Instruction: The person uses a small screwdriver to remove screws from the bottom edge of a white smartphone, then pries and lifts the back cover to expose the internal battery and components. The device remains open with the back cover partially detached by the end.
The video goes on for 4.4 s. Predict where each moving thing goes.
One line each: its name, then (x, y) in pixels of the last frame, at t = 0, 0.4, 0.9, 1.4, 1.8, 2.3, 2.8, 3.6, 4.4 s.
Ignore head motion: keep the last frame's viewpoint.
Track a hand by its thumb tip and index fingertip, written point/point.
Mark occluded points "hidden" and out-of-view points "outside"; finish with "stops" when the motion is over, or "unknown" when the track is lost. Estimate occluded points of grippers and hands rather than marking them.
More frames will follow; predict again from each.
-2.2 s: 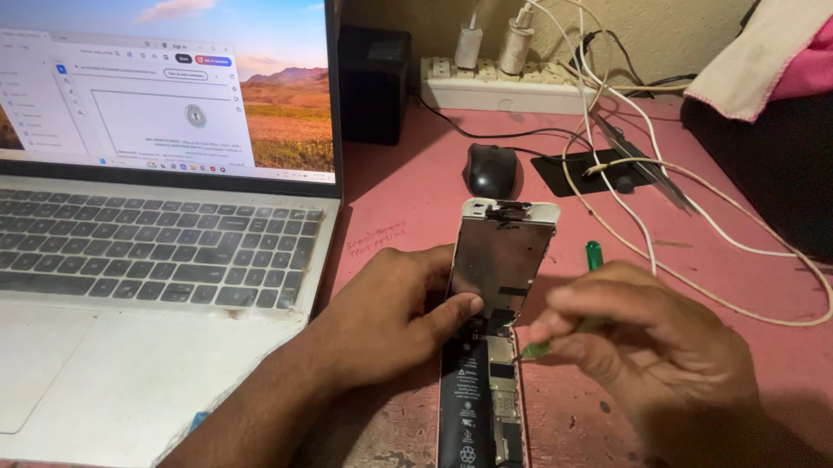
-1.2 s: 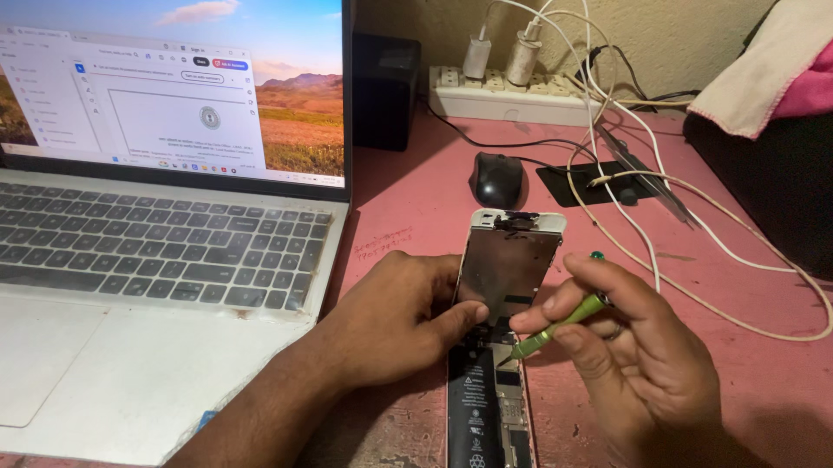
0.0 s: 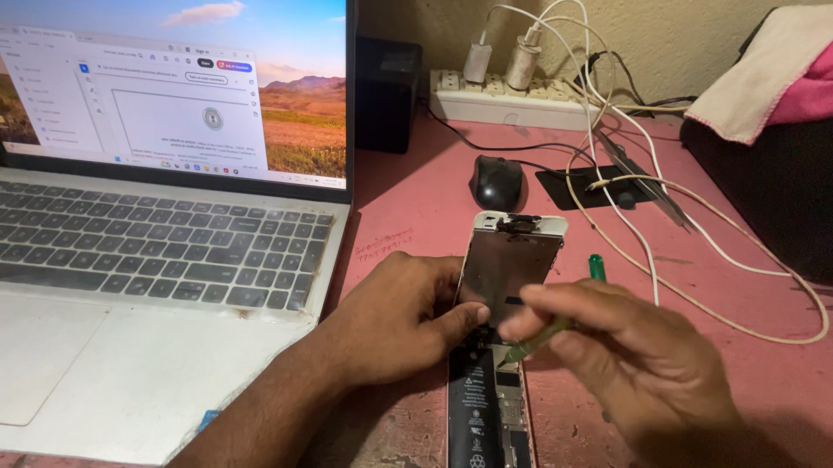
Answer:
lime green precision screwdriver: (544, 334) (533, 352) (541, 347) (555, 341) (531, 360) (536, 355) (588, 305) (579, 301) (572, 308)
left hand: (474, 317)/(475, 310) (477, 315)/(482, 311) (457, 320)/(484, 302) stops
right hand: (559, 354)/(532, 307) (545, 368)/(531, 324) (552, 363)/(532, 321) (553, 376)/(540, 313) (543, 383)/(533, 337) (531, 371)/(529, 316) (583, 325)/(603, 248) (570, 317)/(583, 243) (547, 340)/(554, 264)

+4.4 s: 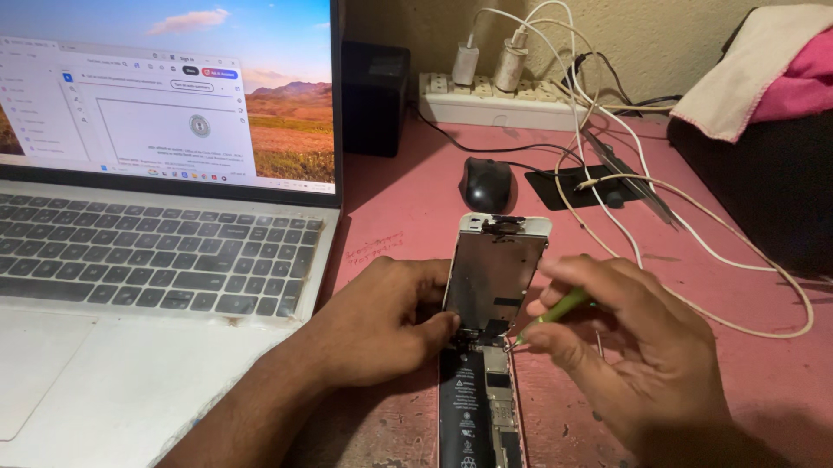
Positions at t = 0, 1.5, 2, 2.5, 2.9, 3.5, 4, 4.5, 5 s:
lime green precision screwdriver: (562, 308) (577, 316) (583, 299) (584, 299) (589, 299) (603, 304) (552, 333) (518, 347) (526, 346)
left hand: (451, 324)/(467, 304) (450, 326)/(486, 301) (447, 314)/(473, 306) (450, 314)/(470, 303) (449, 314)/(472, 299) (448, 312)/(464, 303) (451, 316)/(478, 315) (449, 320)/(478, 309) (456, 322)/(484, 318)
right hand: (538, 340)/(544, 264) (571, 331)/(598, 248) (547, 343)/(615, 235) (562, 323)/(587, 242) (543, 334)/(571, 236) (547, 341)/(566, 229) (511, 381)/(481, 346) (525, 412)/(486, 337) (520, 456)/(496, 343)

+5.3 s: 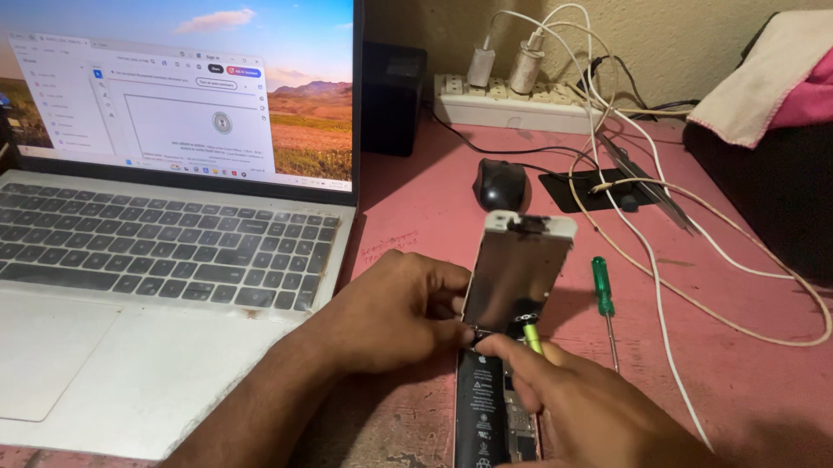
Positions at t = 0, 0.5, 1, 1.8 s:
left hand: (468, 336)/(493, 318) (482, 343)/(506, 316) (460, 367)/(477, 337) (458, 370)/(483, 337)
right hand: (521, 453)/(489, 336) (518, 449)/(493, 336) (556, 460)/(498, 353) (566, 447)/(510, 367)

